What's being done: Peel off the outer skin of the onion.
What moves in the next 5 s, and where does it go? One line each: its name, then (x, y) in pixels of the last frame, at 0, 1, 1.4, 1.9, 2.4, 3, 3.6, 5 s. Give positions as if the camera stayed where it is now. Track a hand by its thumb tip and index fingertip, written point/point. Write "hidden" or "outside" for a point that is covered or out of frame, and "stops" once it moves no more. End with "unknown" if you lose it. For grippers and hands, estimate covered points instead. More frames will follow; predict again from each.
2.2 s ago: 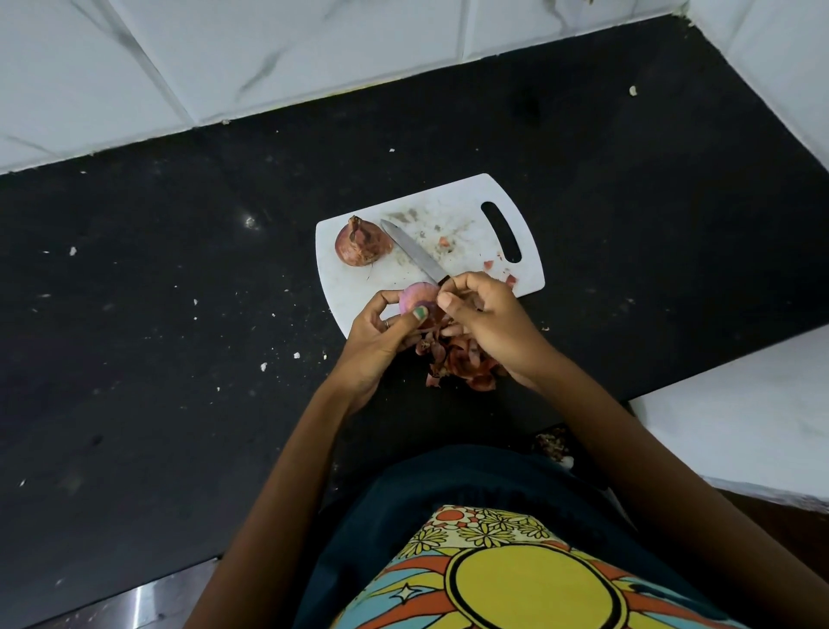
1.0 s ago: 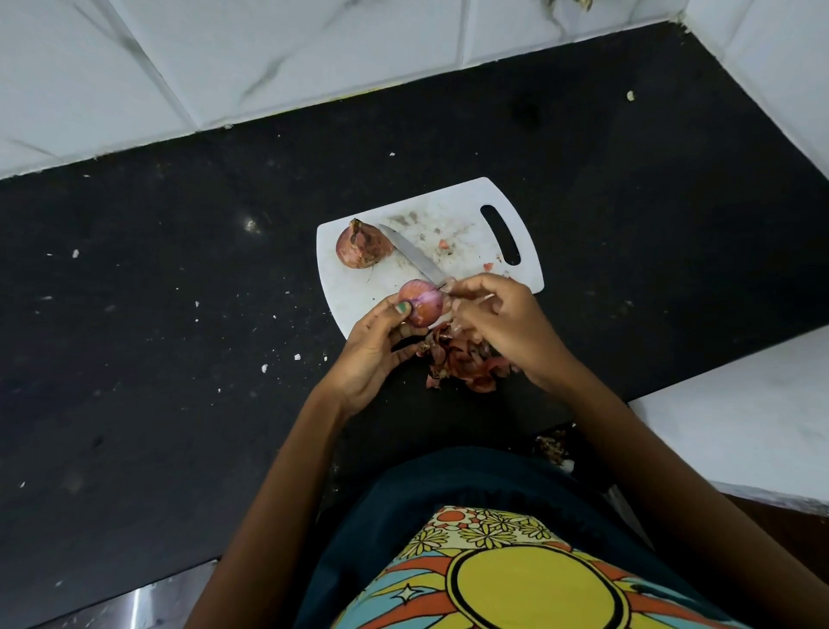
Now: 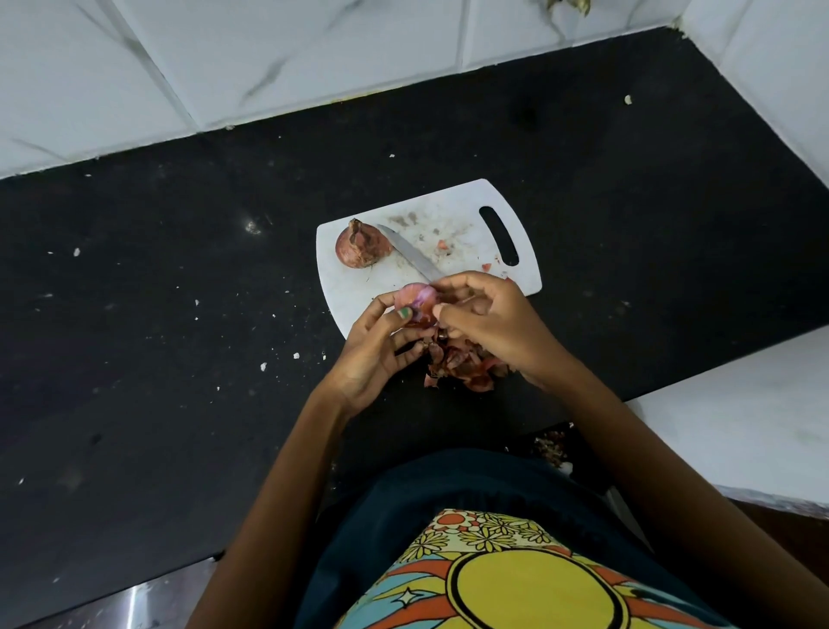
left hand: (414, 309)/(417, 298) (414, 307)/(413, 295) (415, 310)/(420, 297) (416, 313)/(420, 300) (420, 317)/(423, 297) (407, 303)/(421, 306) (415, 317)/(421, 296) (433, 328)/(433, 290)
right hand: (433, 309)/(429, 288) (429, 306)/(431, 289) (431, 308)/(433, 295) (450, 305)/(439, 296) (435, 307)/(438, 301) (470, 302)/(466, 299) (443, 286)/(443, 284) (450, 292)/(448, 291)

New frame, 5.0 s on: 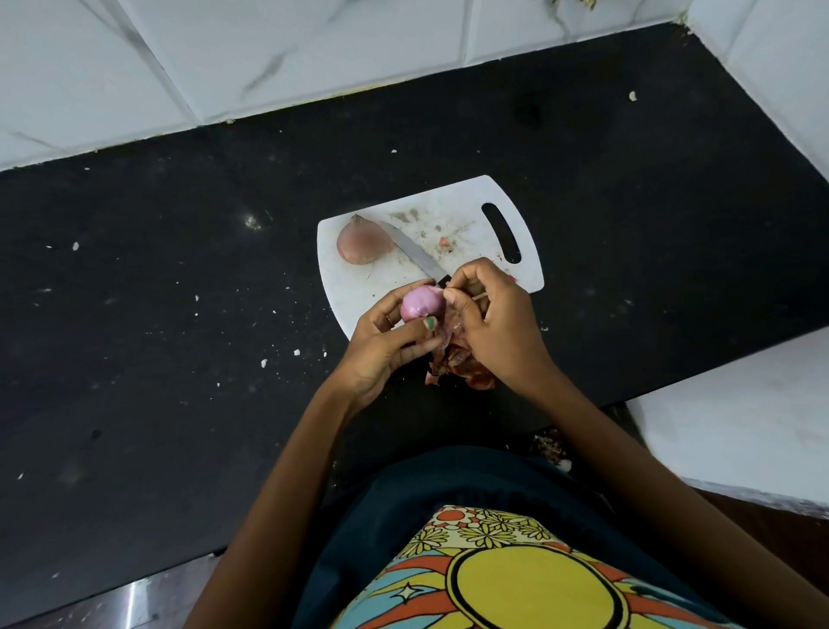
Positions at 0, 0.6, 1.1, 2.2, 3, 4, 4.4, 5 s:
left hand: (435, 326)/(435, 288) (413, 296)/(430, 299) (429, 295)/(442, 307) (405, 286)/(450, 308) (433, 303)/(443, 300) (433, 310)/(439, 307) (429, 312)/(434, 304) (434, 310)/(446, 308)
right hand: (452, 289)/(450, 288) (448, 284)/(444, 276) (431, 303)/(434, 291) (457, 289)/(457, 287) (435, 304)/(435, 293) (444, 290)/(442, 292) (438, 302)/(428, 302) (465, 293)/(462, 290)

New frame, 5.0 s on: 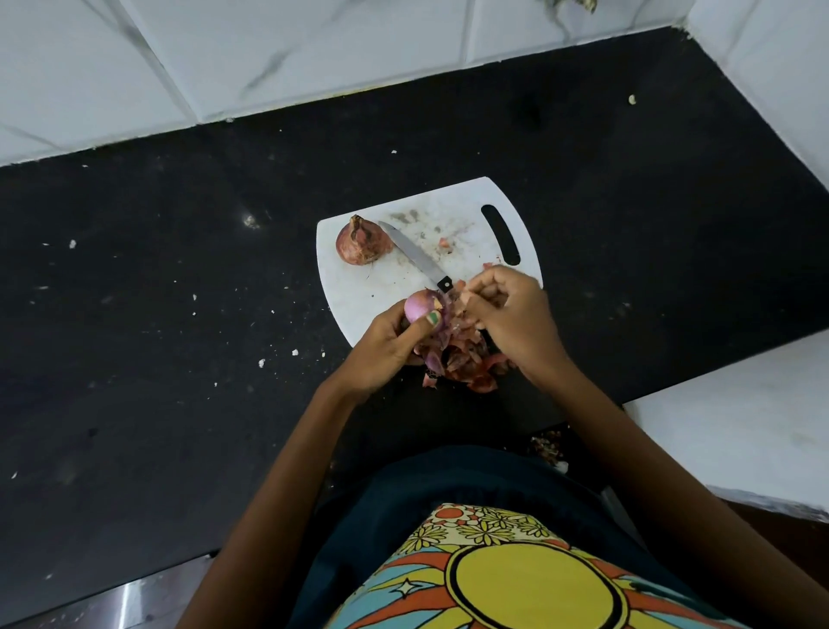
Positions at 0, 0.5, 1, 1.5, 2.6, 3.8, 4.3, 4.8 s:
left hand: (433, 311)/(445, 309) (427, 292)/(439, 313) (421, 295)/(445, 310) (420, 298)/(448, 326) (429, 309)/(439, 298) (397, 287)/(443, 304) (424, 300)/(451, 309) (441, 313)/(434, 298)
right hand: (465, 295)/(462, 292) (453, 310)/(428, 278) (437, 307)/(434, 296) (450, 301)/(434, 274) (436, 304)/(440, 292) (447, 298)/(448, 300) (460, 310)/(465, 316) (441, 301)/(433, 289)

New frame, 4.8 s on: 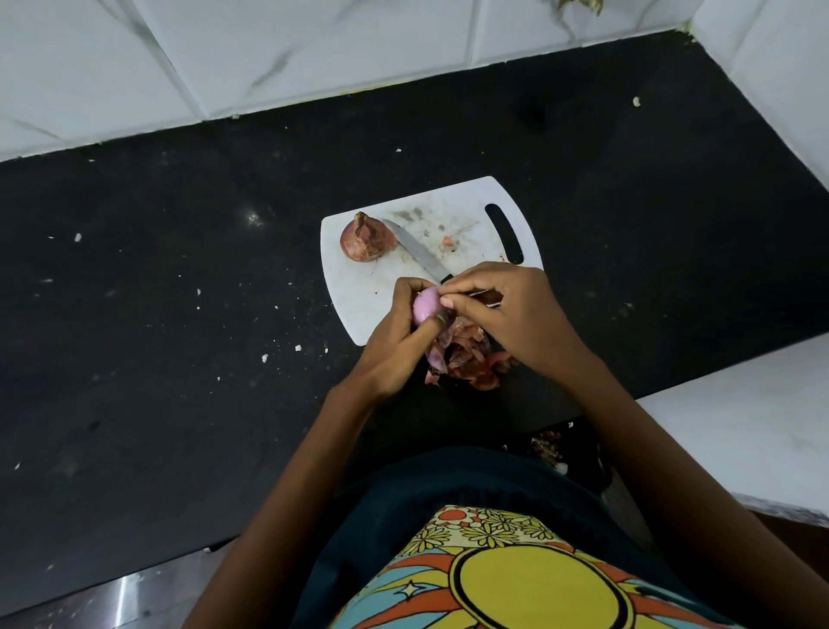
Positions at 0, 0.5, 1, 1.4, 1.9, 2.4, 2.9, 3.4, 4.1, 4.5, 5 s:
left hand: (445, 309)/(438, 295) (451, 314)/(443, 310) (446, 314)/(438, 310) (445, 308)/(436, 299) (444, 313)/(438, 292) (441, 321)/(442, 285) (423, 328)/(444, 292) (423, 319)/(438, 296) (431, 311)/(443, 300) (425, 308)/(438, 298) (420, 312)/(434, 296)
right hand: (445, 298)/(438, 285) (448, 306)/(443, 301) (443, 309)/(440, 296) (452, 294)/(450, 299) (472, 278)/(459, 283) (464, 283)/(462, 278) (508, 273)/(505, 269) (467, 290)/(463, 279) (439, 317)/(445, 296) (437, 309)/(444, 295) (450, 304)/(447, 294)

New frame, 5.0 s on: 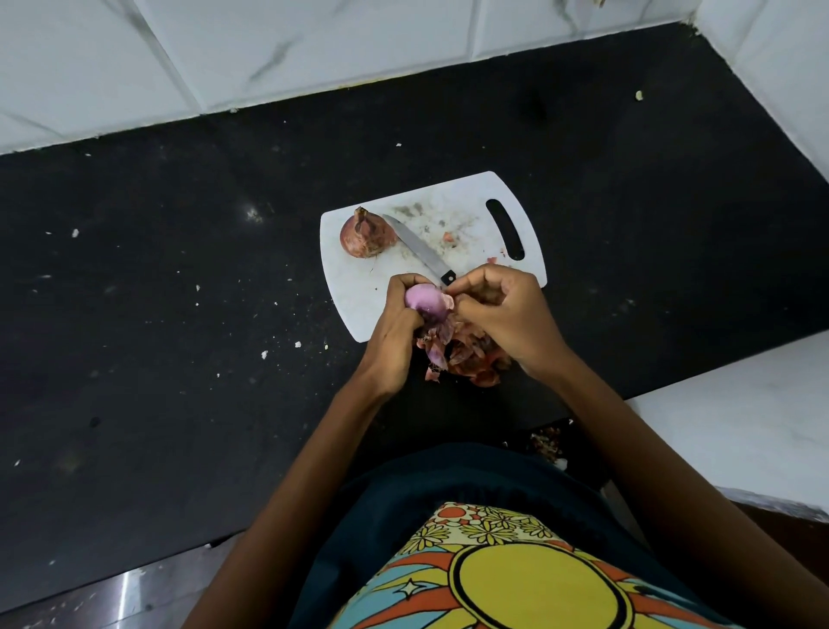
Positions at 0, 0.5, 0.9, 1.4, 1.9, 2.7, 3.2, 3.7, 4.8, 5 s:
small pink-purple onion: (426, 302) (421, 300) (414, 302) (411, 309) (410, 304) (407, 308) (417, 314) stops
left hand: (420, 309)/(435, 293) (416, 296)/(434, 285) (395, 289)/(426, 287) (400, 260)/(444, 307) (376, 271)/(433, 288) (380, 276)/(429, 301) (391, 282)/(443, 314) (396, 275)/(438, 316) (392, 279)/(435, 321) (384, 278)/(429, 317)
right hand: (451, 301)/(447, 291) (460, 279)/(463, 277) (480, 275)/(488, 267) (431, 318)/(435, 283) (472, 267)/(464, 290) (419, 320)/(420, 295) (438, 296)/(437, 301) (427, 335)/(431, 303) (434, 314)/(433, 314) (420, 334)/(424, 307)

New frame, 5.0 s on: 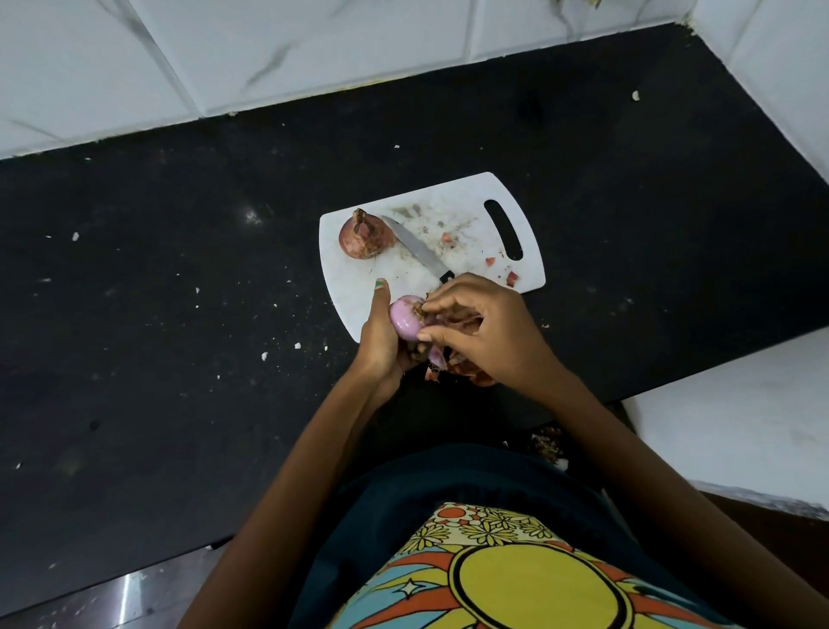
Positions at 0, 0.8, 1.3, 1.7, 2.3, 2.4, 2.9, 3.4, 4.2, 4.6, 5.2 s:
small pink-purple onion: (411, 318) (422, 319) (427, 317) (429, 322) (429, 325) (430, 325) (429, 324) (422, 314) (417, 319) (407, 307) (415, 320)
left hand: (383, 278)/(428, 317) (395, 274)/(445, 315) (398, 279)/(442, 310) (402, 282)/(437, 310) (406, 285)/(436, 313) (408, 284)/(438, 313) (408, 287)/(435, 314) (391, 276)/(437, 305) (400, 284)/(440, 306) (382, 276)/(428, 288) (390, 279)/(439, 304)
right hand: (419, 334)/(423, 307) (454, 282)/(448, 283) (437, 309)/(436, 294) (430, 321)/(439, 299) (434, 323)/(441, 302) (440, 320)/(442, 303) (441, 318)/(443, 303) (427, 319)/(432, 301) (449, 321)/(437, 319) (461, 308)/(455, 305) (428, 324)/(426, 305)

